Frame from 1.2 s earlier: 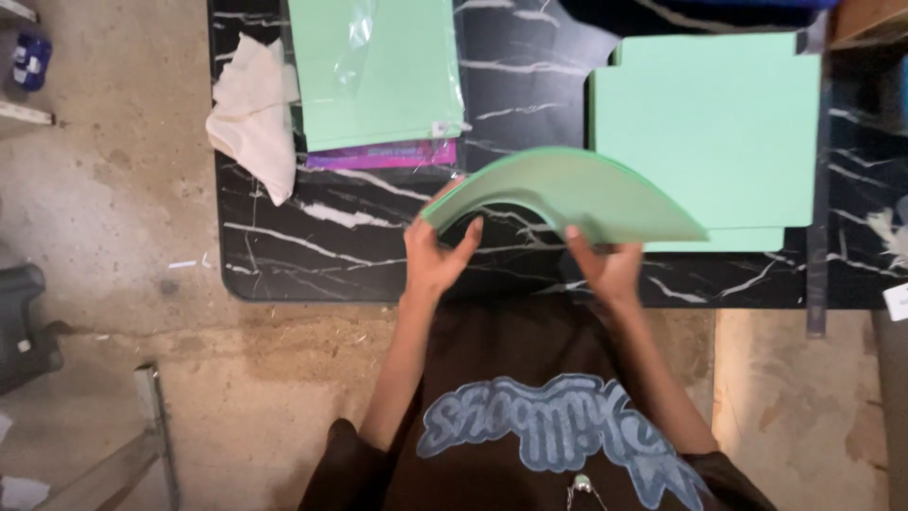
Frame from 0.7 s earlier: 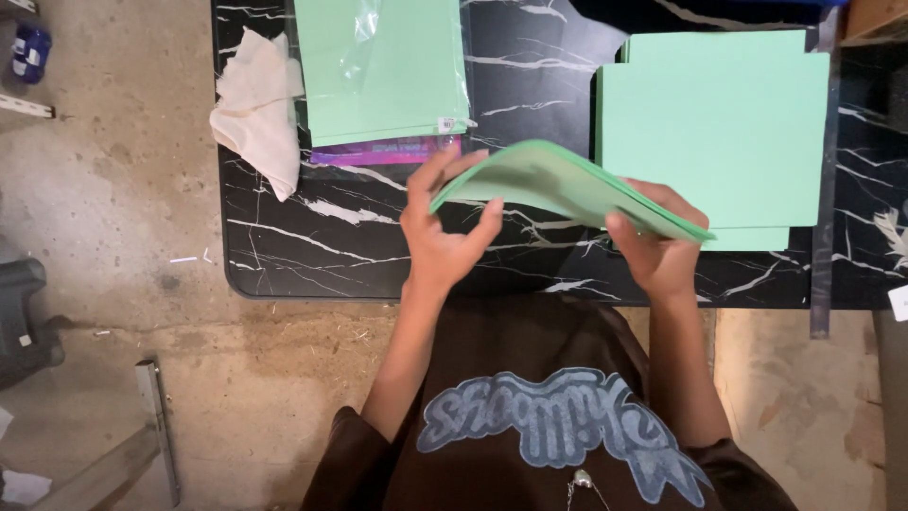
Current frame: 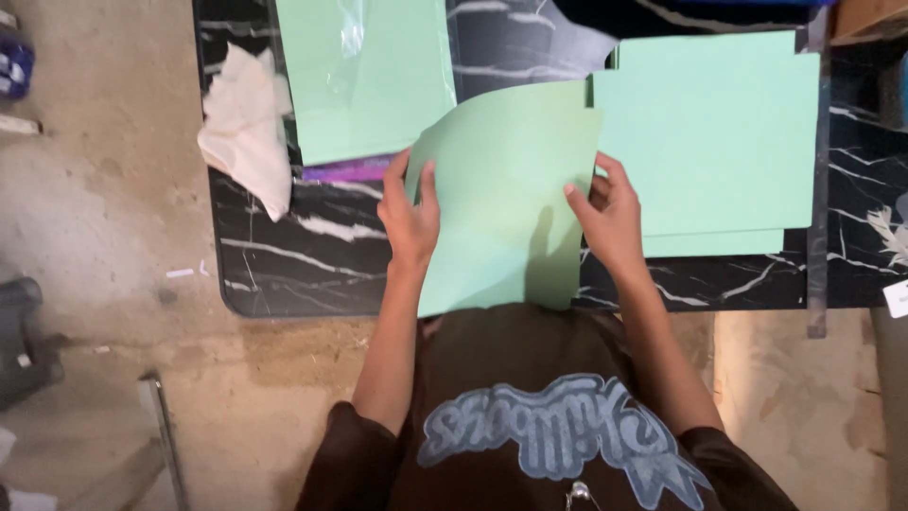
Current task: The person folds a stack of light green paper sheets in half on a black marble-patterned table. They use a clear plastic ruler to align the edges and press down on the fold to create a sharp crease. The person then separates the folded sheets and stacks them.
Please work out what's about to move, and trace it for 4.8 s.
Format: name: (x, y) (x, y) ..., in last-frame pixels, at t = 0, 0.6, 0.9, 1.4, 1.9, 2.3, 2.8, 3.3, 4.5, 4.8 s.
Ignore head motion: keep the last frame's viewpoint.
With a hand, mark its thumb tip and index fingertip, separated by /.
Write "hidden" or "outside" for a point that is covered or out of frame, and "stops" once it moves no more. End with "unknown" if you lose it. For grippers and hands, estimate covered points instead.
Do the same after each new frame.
thin stack of light green paper sheets: (504, 206) (497, 205) (490, 193) (493, 197) (495, 202) (494, 193) (497, 196) (490, 188) stops
left hand: (429, 168)/(406, 151) (434, 147)/(432, 153) (443, 156)/(444, 157) (430, 167)/(413, 148) (444, 167)/(421, 163) (424, 154)/(424, 155) (434, 161)/(424, 162) (428, 174)/(421, 171) (421, 176)/(427, 141) (429, 193)/(429, 153)
right hand: (565, 188)/(583, 153) (564, 185)/(575, 157) (506, 183)/(507, 136) (458, 132)/(456, 122) (465, 133)/(460, 124) (488, 150)/(474, 144) (485, 161)/(477, 146) (450, 147)/(450, 128) (449, 152)/(444, 138) (466, 160)/(462, 146)

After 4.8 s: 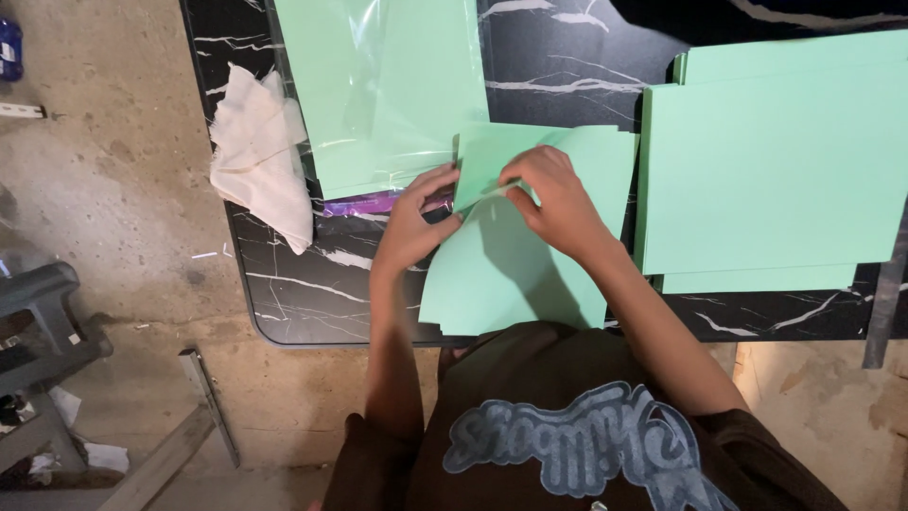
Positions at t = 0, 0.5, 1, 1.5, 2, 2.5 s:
left hand: (459, 218)/(462, 170) (456, 167)/(443, 153) (462, 173)/(454, 172) (456, 184)/(432, 169) (473, 189)/(450, 146) (477, 191)/(467, 154)
right hand: (508, 194)/(505, 183) (523, 198)/(516, 190) (534, 196)/(522, 184) (530, 199)/(513, 187) (529, 202)/(515, 187) (518, 189)/(500, 184)

